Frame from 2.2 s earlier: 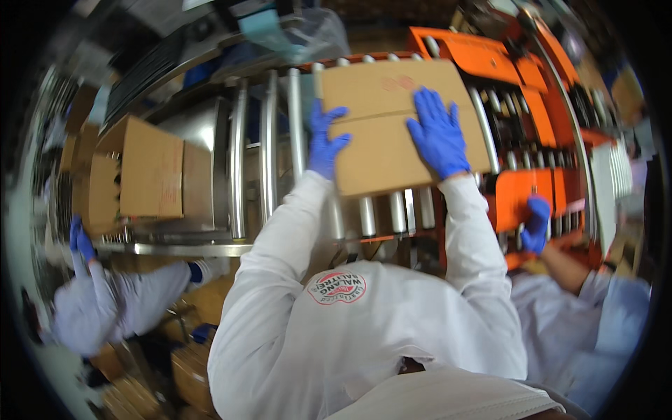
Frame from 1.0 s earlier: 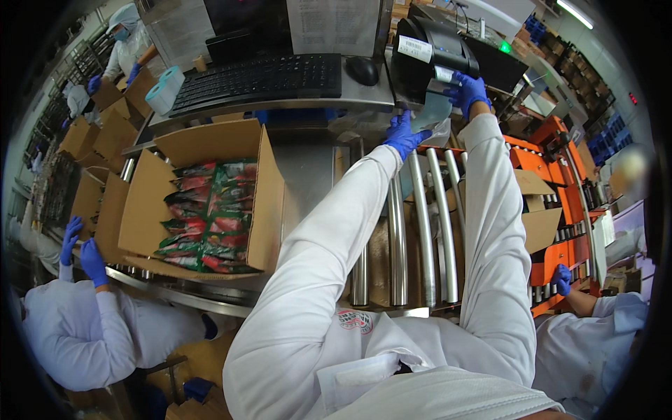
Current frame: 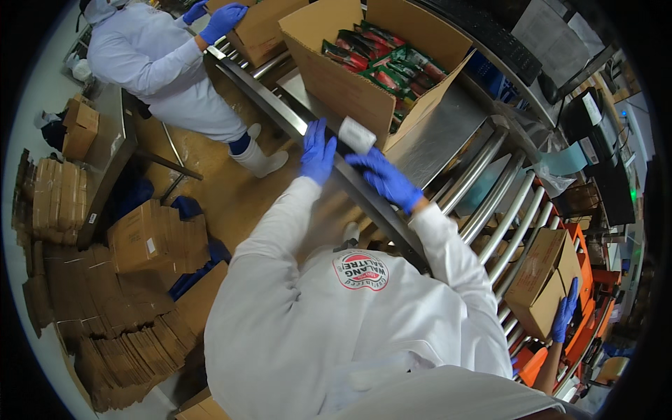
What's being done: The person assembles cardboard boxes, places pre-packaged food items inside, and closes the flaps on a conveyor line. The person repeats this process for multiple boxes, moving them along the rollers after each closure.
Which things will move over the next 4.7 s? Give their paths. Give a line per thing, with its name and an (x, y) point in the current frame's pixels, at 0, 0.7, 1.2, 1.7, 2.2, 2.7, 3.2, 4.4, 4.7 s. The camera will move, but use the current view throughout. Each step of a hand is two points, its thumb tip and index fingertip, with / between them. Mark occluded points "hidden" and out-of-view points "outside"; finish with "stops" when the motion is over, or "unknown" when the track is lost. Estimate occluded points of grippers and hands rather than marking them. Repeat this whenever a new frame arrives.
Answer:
cardboard box of food packets: (373, 68) (378, 76) (398, 91) (474, 166) (490, 183) (498, 189) (520, 228) (543, 256) (543, 256)
left hand: (332, 138)/(319, 117) (308, 101)/(299, 81) (332, 67)/(337, 61) (411, 121)/(421, 106) (431, 132)/(446, 107) (464, 189)/(481, 146) (391, 161)/(400, 165) (287, 82)/(283, 73) (287, 81)/(281, 71)
right hand: (367, 174)/(354, 159) (341, 150)/(339, 127) (454, 146)/(481, 124) (549, 237)/(558, 218) (556, 270)/(568, 259) (554, 244)/(572, 249) (569, 308)/(580, 314) (471, 27)/(489, 23) (469, 27)/(488, 21)

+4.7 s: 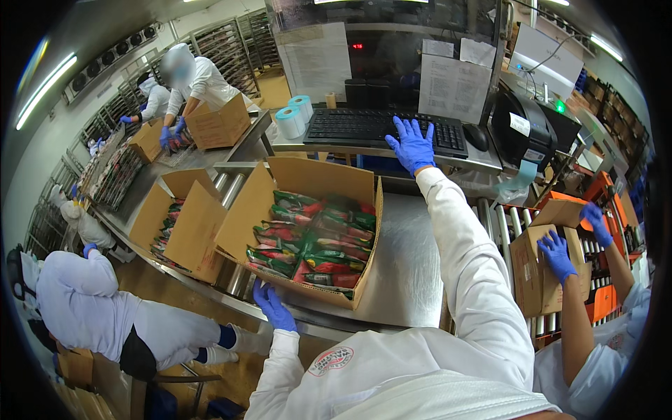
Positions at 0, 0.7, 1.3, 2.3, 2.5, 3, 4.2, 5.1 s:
cardboard box of food packets: (304, 231) (304, 231) (319, 233) (309, 247) (304, 245) (308, 244) (439, 273) (445, 266)
white barcode label: hidden hidden hidden hidden hidden (537, 147) (474, 314) hidden
left hand: (269, 290)/(256, 281) (218, 230)/(198, 214) (291, 296)/(291, 252) (267, 199)/(250, 191) (252, 207)/(239, 195) (282, 200)/(274, 188) (425, 251)/(413, 210) (429, 247)/(418, 209)
right hand: (388, 137)/(398, 116) (391, 136)/(399, 116) (314, 246)/(319, 203) (309, 213)/(305, 210) (510, 170)/(510, 163) (533, 183)/(531, 188) (484, 328)/(478, 322) (420, 330)/(417, 320)

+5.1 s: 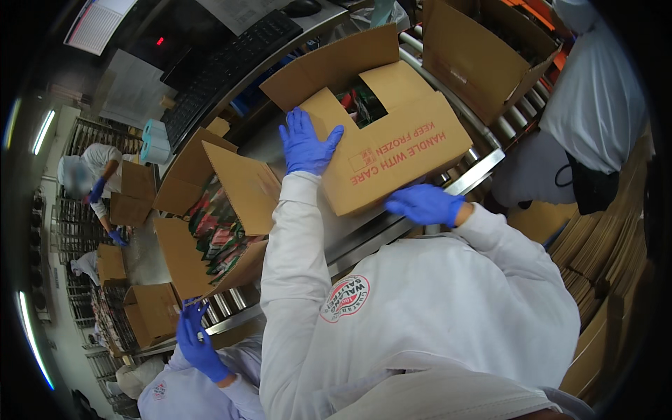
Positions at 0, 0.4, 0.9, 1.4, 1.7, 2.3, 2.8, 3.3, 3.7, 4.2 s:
cardboard box of food packets: (378, 131) (378, 131) (380, 133) (378, 139) (378, 146) (384, 124) (383, 128) (380, 131) (382, 126) (377, 118)
cardboard box of food packets: (215, 220) (215, 220) (215, 220) (215, 220) (215, 220) (215, 220) (230, 199) (239, 189) (248, 195) (248, 195)
left hand: (339, 130)/(301, 110) (332, 125)/(308, 111) (324, 162)/(300, 140) (335, 176)/(312, 156) (343, 186)/(320, 169) (338, 171)/(320, 149) (248, 192)/(244, 199) (333, 159)/(321, 170) (401, 198)/(391, 167) (381, 156)/(340, 134)
right hand: (392, 208)/(384, 200) (276, 89)/(282, 76) (311, 161)/(315, 143) (295, 117)/(310, 119) (297, 125)/(304, 117) (365, 114)/(359, 93) (366, 112)/(360, 92) (374, 107)/(364, 88) (378, 106)/(367, 88) (370, 91)/(356, 76)

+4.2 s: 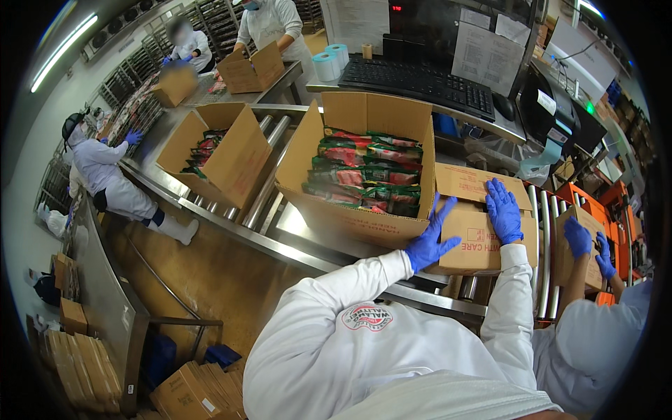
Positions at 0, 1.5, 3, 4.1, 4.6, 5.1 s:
cardboard box of food packets: (483, 220) (552, 236) hidden hidden hidden hidden
cardboard box of food packets: (362, 173) (362, 173) (370, 161) (370, 176) (361, 179) (481, 220)
left hand: (459, 243)/(456, 205) (312, 236)/(304, 227) (347, 213)/(340, 160) (368, 156)/(362, 129) (334, 145)/(309, 141) (474, 231)/(454, 197)
right hand: (488, 199)/(490, 182) (478, 127)/(481, 121) (413, 177)/(423, 127) (510, 165)/(520, 159) (544, 162)/(541, 164) (528, 209)/(544, 187)

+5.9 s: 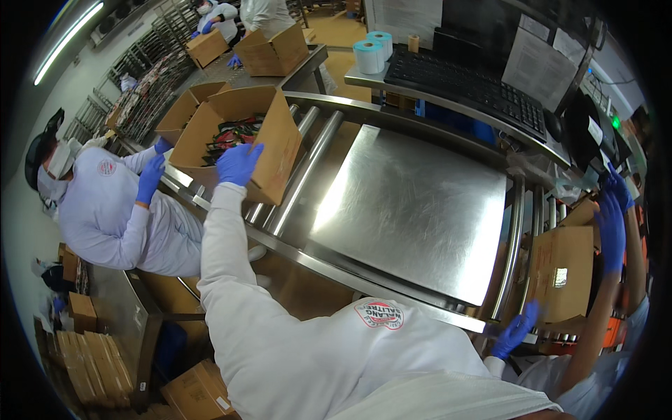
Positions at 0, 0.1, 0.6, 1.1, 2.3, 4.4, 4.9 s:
cardboard box of food packets: (242, 142) (240, 143) (394, 174) (431, 186) (431, 186) (430, 186) (521, 230)
left hand: (261, 144)/(249, 151) (286, 137)/(274, 148) (492, 226)/(496, 220) (477, 321)/(471, 316) (352, 193)/(317, 156) (398, 161)/(366, 144) (505, 263)/(496, 219)
right hand: (519, 316)/(530, 304) (508, 315)/(515, 302) (516, 301)/(520, 290) (524, 262)/(532, 245) (530, 142)/(538, 121) (586, 186)/(585, 188) (603, 146)/(613, 152)

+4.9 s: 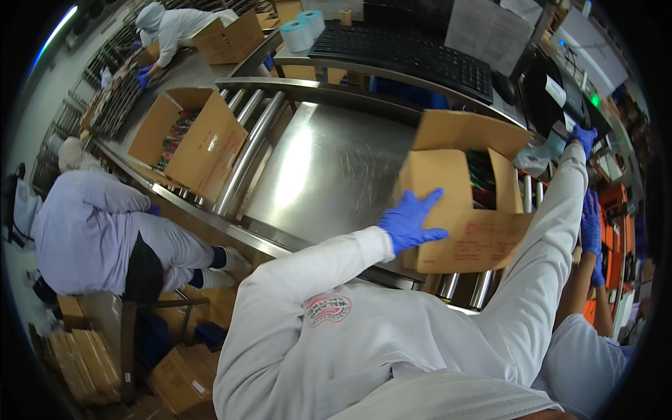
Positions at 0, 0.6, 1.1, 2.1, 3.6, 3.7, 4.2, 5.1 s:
cardboard box of food packets: (462, 199) (496, 208) (503, 216) (464, 253) (472, 240) (489, 238) (532, 244) (543, 261)
cardboard box of food packets: (189, 142) (189, 142) (189, 142) (263, 162) (286, 155) stops
white barcode label: (570, 124) (516, 254) (493, 267) hidden hidden hidden hidden hidden
left hand: (443, 236)/(433, 189) (472, 197)/(466, 167) (285, 144)/(289, 113) (329, 164)/(316, 169) (397, 290)/(405, 231) (406, 289)/(428, 239) (304, 241)/(303, 246) (229, 215)/(226, 206)
right hand: (571, 116)/(584, 122) (522, 260)/(530, 260) (494, 267)/(502, 275) (451, 258)/(465, 261) (503, 274)/(509, 265) (501, 265)/(506, 262) (568, 276)/(568, 266) (405, 52)/(420, 41)

